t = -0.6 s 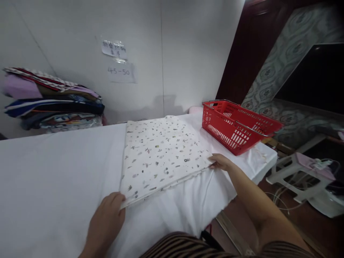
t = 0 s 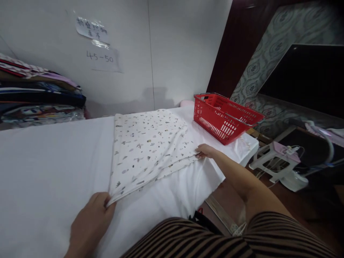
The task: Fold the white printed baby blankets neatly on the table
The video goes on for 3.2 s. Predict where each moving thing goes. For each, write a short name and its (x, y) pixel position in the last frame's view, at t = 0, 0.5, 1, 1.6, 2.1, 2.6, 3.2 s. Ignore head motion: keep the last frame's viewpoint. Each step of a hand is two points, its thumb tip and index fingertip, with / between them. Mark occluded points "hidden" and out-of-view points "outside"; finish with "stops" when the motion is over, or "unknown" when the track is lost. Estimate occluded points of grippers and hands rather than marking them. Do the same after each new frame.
right hand: (193, 150)/(195, 150) (197, 155)/(201, 156) (197, 156)/(202, 156) (195, 151)/(200, 152) (197, 156)/(202, 156) (198, 155)/(202, 155) (199, 143)/(201, 145)

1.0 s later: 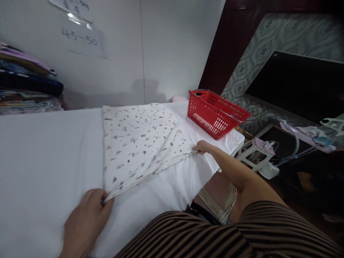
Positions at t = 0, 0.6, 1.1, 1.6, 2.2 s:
right hand: (192, 151)/(196, 150) (190, 145)/(195, 147) (192, 151)/(197, 150) (193, 150)/(197, 149) (194, 138)/(196, 140)

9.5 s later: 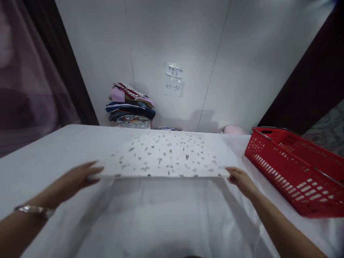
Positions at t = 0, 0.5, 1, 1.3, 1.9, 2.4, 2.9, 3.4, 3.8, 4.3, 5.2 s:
white printed baby blanket: (166, 153) (163, 168) (163, 171) (165, 171) (165, 171) (165, 171) (165, 171) (165, 171) (171, 180) (169, 183) (159, 184)
right hand: (228, 172)/(227, 170) (231, 196)/(226, 195) (218, 188)/(215, 184) (186, 166)/(188, 159) (188, 155)/(190, 150) (193, 150)/(196, 146) (199, 167)/(202, 160) (206, 173)/(207, 168) (144, 215)/(143, 211) (84, 238)/(87, 225) (90, 223)/(88, 227)

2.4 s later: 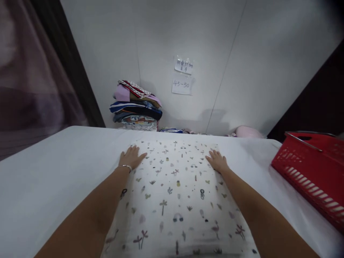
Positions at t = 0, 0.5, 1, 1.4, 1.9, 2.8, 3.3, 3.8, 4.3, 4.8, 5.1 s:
white printed baby blanket: (174, 183) (174, 183) (174, 183) (185, 205) (183, 209) (171, 214) (170, 213) (164, 215) (162, 228) (167, 224) (170, 217)
left hand: (145, 154)/(139, 148) (133, 183)/(134, 170) (96, 207)/(98, 193) outside outside outside outside outside outside outside outside
right hand: (207, 157)/(209, 152) (216, 181)/(219, 170) (226, 191)/(226, 182) outside/(147, 251) outside outside outside outside (87, 234)/(95, 223) outside outside

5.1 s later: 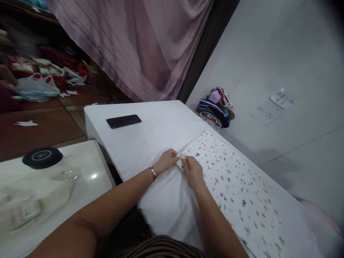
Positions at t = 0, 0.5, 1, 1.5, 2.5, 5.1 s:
white printed baby blanket: (232, 183) (231, 182) (231, 181) (231, 182) (229, 183) (233, 173)
left hand: (178, 158)/(178, 157) (180, 161)/(179, 158) (179, 163)/(179, 159) (179, 163)/(181, 157) (180, 159)/(177, 154) (192, 178)/(194, 173)
right hand: (186, 160)/(182, 159) (184, 161)/(180, 159) (183, 162)/(180, 161) (181, 163)/(179, 162) (177, 164)/(174, 163) outside/(271, 256)

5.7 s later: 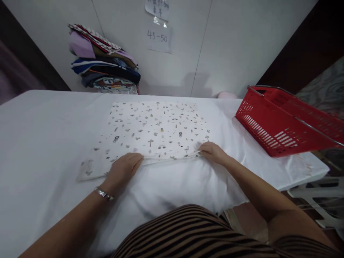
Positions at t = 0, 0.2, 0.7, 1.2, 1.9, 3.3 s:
left hand: (142, 160)/(144, 159) (139, 149)/(142, 147) (142, 166)/(145, 164) (140, 162)/(143, 159) (145, 165)/(146, 164) (141, 148)/(145, 147)
right hand: (201, 151)/(198, 152) (203, 140)/(199, 139) (203, 154)/(198, 154) (203, 154)/(199, 154) (204, 156)/(199, 154) (202, 142)/(198, 141)

